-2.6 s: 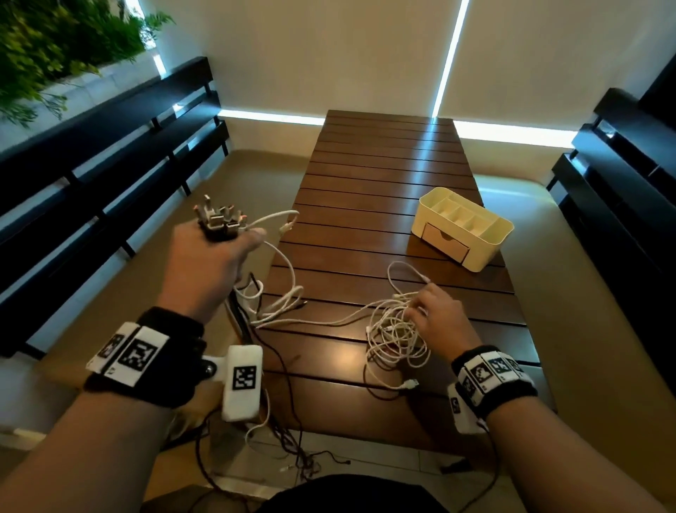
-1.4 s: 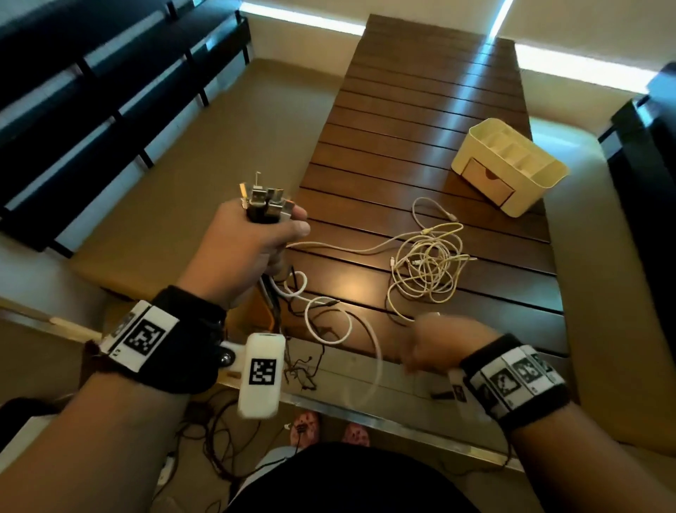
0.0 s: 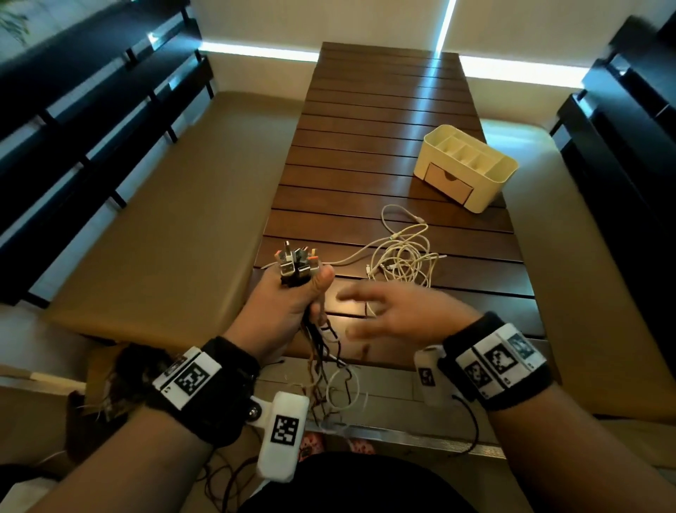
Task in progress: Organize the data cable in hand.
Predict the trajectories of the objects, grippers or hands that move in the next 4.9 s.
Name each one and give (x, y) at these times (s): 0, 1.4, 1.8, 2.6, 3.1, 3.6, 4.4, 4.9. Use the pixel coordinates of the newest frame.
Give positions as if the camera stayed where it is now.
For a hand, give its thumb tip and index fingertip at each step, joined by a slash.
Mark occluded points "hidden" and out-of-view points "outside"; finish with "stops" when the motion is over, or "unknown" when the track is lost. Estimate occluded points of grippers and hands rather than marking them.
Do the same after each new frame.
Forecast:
bundle of data cables: (298, 269) (304, 274) (310, 267) (327, 249) (319, 224) (302, 196) (356, 224) (290, 207)
tangled white data cables: (402, 257) (401, 266) (399, 267) (385, 259) (391, 261) (396, 252) (402, 275) (398, 274)
left hand: (334, 266)/(327, 283) (341, 285)/(327, 292) (345, 279)/(330, 286) (364, 254)/(357, 262) (351, 219)/(347, 236) (333, 180)/(332, 204) (387, 235)/(380, 252) (326, 215)/(320, 230)
right hand: (343, 331)/(332, 295) (395, 327)/(401, 340) (414, 308)/(418, 314) (359, 274)/(355, 264) (358, 289)/(357, 282) (364, 279)/(365, 290) (383, 231)/(383, 240) (397, 236)/(399, 250)

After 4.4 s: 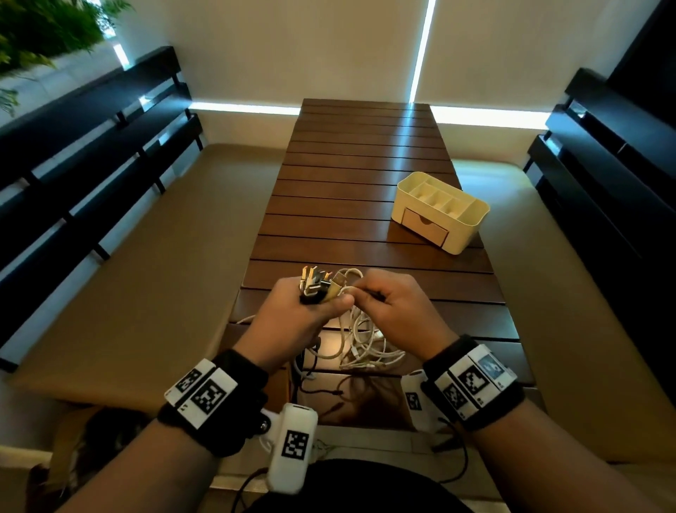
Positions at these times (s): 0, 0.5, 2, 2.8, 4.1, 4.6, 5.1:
bundle of data cables: (317, 287) (249, 273) (272, 278) (295, 274) (256, 254) (259, 253) (262, 274)
tangled white data cables: (367, 338) (366, 336) (358, 329) (349, 333) (348, 346) (348, 351) (356, 333)
left hand: (350, 296)/(342, 315) (287, 278)/(280, 294) (297, 288)/(290, 302) (330, 282)/(312, 307) (288, 251)/(278, 276) (288, 253)/(279, 279) (288, 278)/(285, 286)
right hand: (350, 289)/(351, 297) (368, 290)/(371, 304) (364, 264)/(362, 272) (334, 279)/(334, 281) (377, 283)/(363, 282) (329, 288)/(318, 260) (337, 252)/(331, 260)

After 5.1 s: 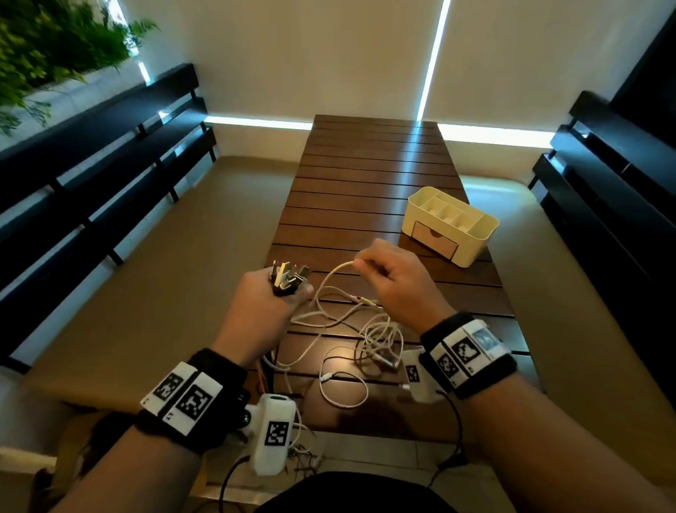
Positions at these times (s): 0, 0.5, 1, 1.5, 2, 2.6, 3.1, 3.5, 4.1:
bundle of data cables: (287, 279) (319, 274) (235, 236) (261, 276) (273, 285) (274, 341) (294, 390) (301, 390) (216, 329)
tangled white data cables: (375, 338) (358, 340) (374, 344) (373, 328) (379, 343) (378, 354) stops
left hand: (311, 284)/(309, 292) (346, 283)/(330, 298) (262, 246)/(248, 259) (279, 286)/(271, 300) (293, 292)/(284, 305) (299, 355)/(285, 372) (316, 412)/(302, 421) (325, 415)/(316, 426) (255, 335)/(254, 342)
right hand: (358, 260)/(352, 268) (341, 279)/(341, 284) (392, 282)/(394, 296) (392, 278)/(395, 281) (416, 287)/(416, 293) (370, 452)/(382, 453) (358, 431)/(379, 415) (330, 441)/(328, 419) (419, 504)/(425, 489)

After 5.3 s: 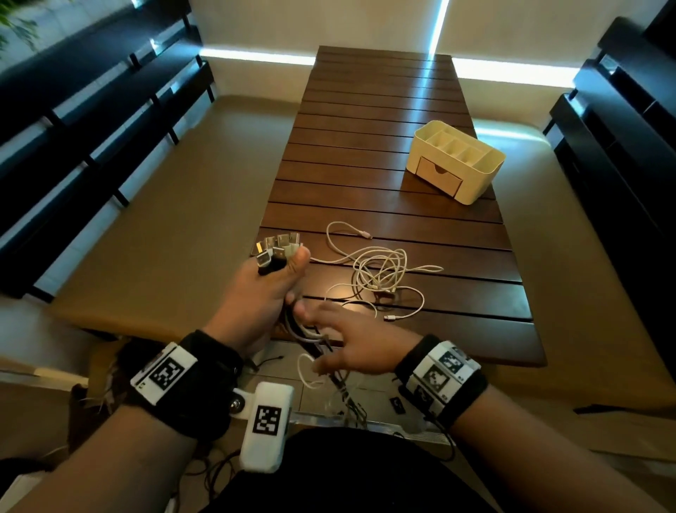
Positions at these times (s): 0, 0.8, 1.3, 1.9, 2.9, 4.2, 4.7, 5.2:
bundle of data cables: (276, 255) (191, 261) (185, 248) (226, 220) (262, 233) (300, 214) (308, 202) (308, 204)
tangled white data cables: (378, 271) (384, 263) (381, 267) (385, 284) (371, 267) (367, 271) (363, 268) (383, 208)
left hand: (304, 249)/(303, 267) (221, 252)/(215, 272) (215, 242)/(208, 259) (255, 217)/(246, 233) (289, 230)/(280, 246) (322, 210)/(326, 220) (335, 195)/(344, 214) (333, 201)/(338, 210)
right hand: (311, 363)/(295, 320) (289, 257)/(288, 253) (258, 233)/(255, 235) (410, 186)/(411, 187) (364, 285)/(361, 283) (343, 223)/(344, 210) (338, 223)/(334, 200) (328, 232)/(328, 218)

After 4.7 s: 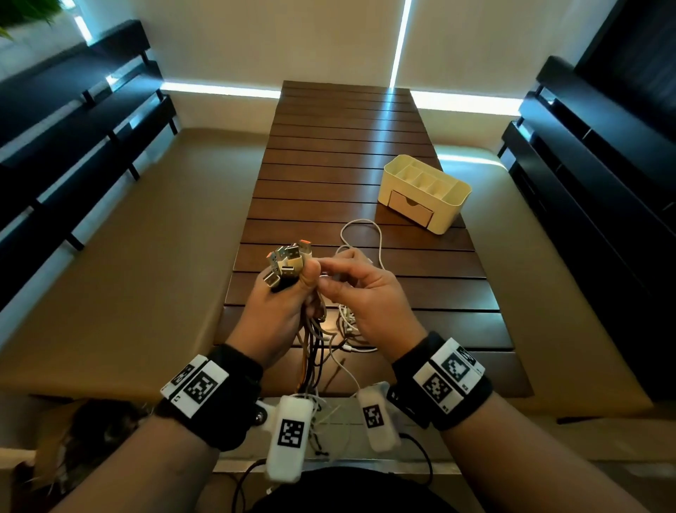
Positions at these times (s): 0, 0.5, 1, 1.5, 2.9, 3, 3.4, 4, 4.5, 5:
bundle of data cables: (287, 268) (287, 264) (253, 248) (307, 276) (294, 236) (266, 225) (256, 247) (311, 253) (251, 250) (308, 248)
tangled white data cables: (349, 323) (362, 255) (364, 324) (381, 335) (343, 305) (356, 297) (370, 286) (364, 301) (392, 316) (369, 304)
left hand: (317, 260)/(327, 277) (313, 261)/(319, 267) (290, 252)/(273, 262) (336, 285)/(323, 298) (321, 237)/(315, 251) (295, 223)/(293, 233) (276, 254)/(272, 266) (338, 260)/(324, 275) (271, 254)/(267, 262) (330, 255)/(325, 255)
right hand: (320, 282)/(315, 259) (310, 291)/(308, 276) (345, 287)/(347, 298) (338, 272)/(339, 273) (335, 241)/(340, 246) (347, 244)/(350, 254) (350, 264)/(351, 270) (334, 262)/(337, 272) (364, 242)/(361, 249) (329, 252)/(329, 254)

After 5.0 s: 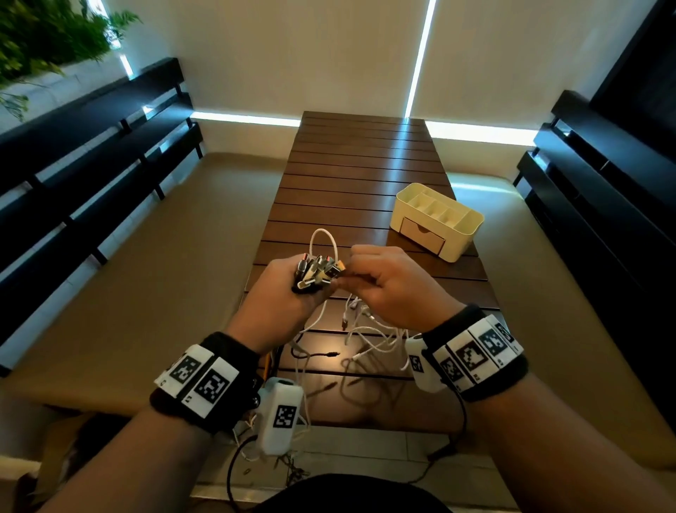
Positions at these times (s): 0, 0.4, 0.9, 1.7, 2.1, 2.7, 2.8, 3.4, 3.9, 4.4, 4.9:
bundle of data cables: (316, 274) (261, 257) (327, 271) (309, 260) (301, 256) (228, 246) (212, 247) (252, 263) (251, 305) (261, 273) (264, 269)
tangled white data cables: (373, 333) (390, 350) (367, 334) (369, 313) (348, 324) (342, 333) (341, 332) (335, 339) (335, 339) (335, 339) (339, 330)
left hand: (338, 282)/(333, 282) (289, 260)/(286, 257) (347, 278)/(338, 283) (324, 266)/(326, 253) (319, 262)/(316, 261) (256, 249)/(256, 250) (242, 246)/(243, 251) (290, 279)/(299, 272) (279, 309)/(279, 325) (291, 270)/(288, 291) (294, 266)/(291, 281)
right hand: (336, 279)/(337, 280) (377, 285)/(383, 298) (347, 276)/(346, 278) (352, 263)/(354, 269) (364, 274)/(360, 281) (360, 358)/(360, 365) (370, 402)/(372, 407) (267, 422)/(271, 320) (291, 437)/(282, 380) (272, 395)/(285, 401) (364, 328)/(363, 328)

